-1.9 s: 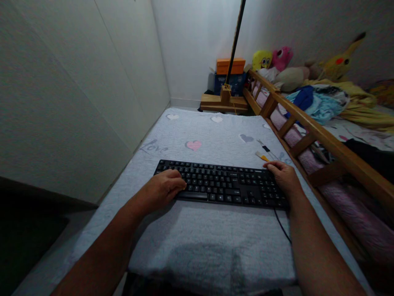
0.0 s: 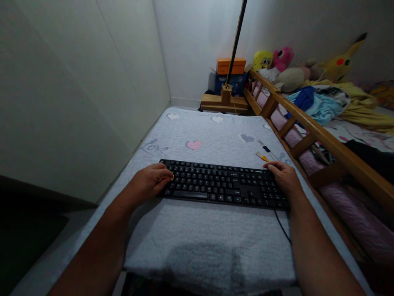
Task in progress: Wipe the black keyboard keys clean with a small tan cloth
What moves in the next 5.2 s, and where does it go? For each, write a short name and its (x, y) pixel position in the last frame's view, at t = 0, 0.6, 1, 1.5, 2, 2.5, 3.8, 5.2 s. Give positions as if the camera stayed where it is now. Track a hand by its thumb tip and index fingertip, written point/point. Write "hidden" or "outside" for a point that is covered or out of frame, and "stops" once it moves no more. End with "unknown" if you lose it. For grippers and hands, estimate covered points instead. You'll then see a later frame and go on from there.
small tan cloth: (172, 177) (170, 170) (183, 181) (175, 178) (165, 176) (180, 178) hidden (166, 173)
left hand: (170, 178)/(173, 182) (168, 172)/(170, 173) (180, 182)/(184, 185) (172, 180)/(175, 183) (163, 179)/(166, 181) (177, 179)/(181, 180) (169, 183)/(169, 186) (163, 175)/(166, 176)

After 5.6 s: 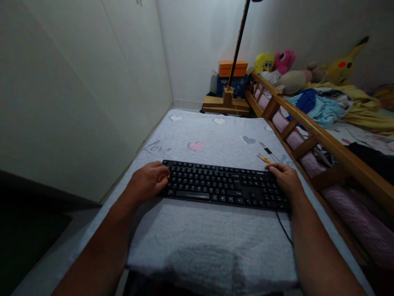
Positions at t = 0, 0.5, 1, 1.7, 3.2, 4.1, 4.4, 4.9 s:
small tan cloth: (167, 176) (184, 178) (179, 180) hidden hidden hidden hidden (170, 176)
left hand: (165, 178)/(167, 179) (181, 180)/(184, 182) (176, 180)/(179, 182) (168, 177)/(169, 179) (173, 178)/(175, 181) (165, 173)/(165, 176) (159, 172)/(160, 173) (167, 177)/(170, 179)

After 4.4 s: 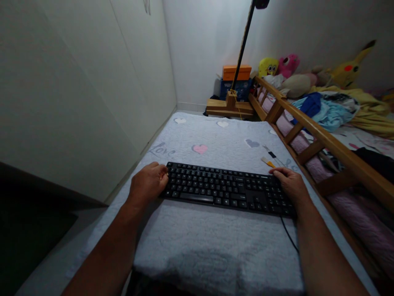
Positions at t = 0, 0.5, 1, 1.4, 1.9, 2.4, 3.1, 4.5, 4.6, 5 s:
small tan cloth: hidden (175, 178) (161, 180) (169, 175) (170, 180) (179, 179) (174, 182) (194, 177) (192, 178) (185, 176)
left hand: (165, 174)/(165, 175) (172, 179)/(175, 182) (159, 179)/(161, 181) (167, 177)/(170, 178) (167, 182)/(170, 184) (175, 180)/(179, 182) (172, 183)/(174, 185) (192, 177)/(193, 181) (191, 177)/(192, 181) (182, 177)/(185, 180)

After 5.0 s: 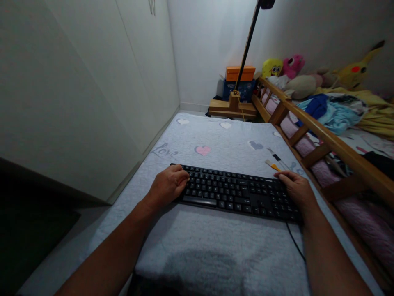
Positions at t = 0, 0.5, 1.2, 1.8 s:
small tan cloth: (188, 178) (177, 177) (194, 177) (185, 178)
left hand: (186, 179)/(188, 182) (175, 178)/(178, 180) (192, 179)/(195, 180) (182, 178)/(185, 181)

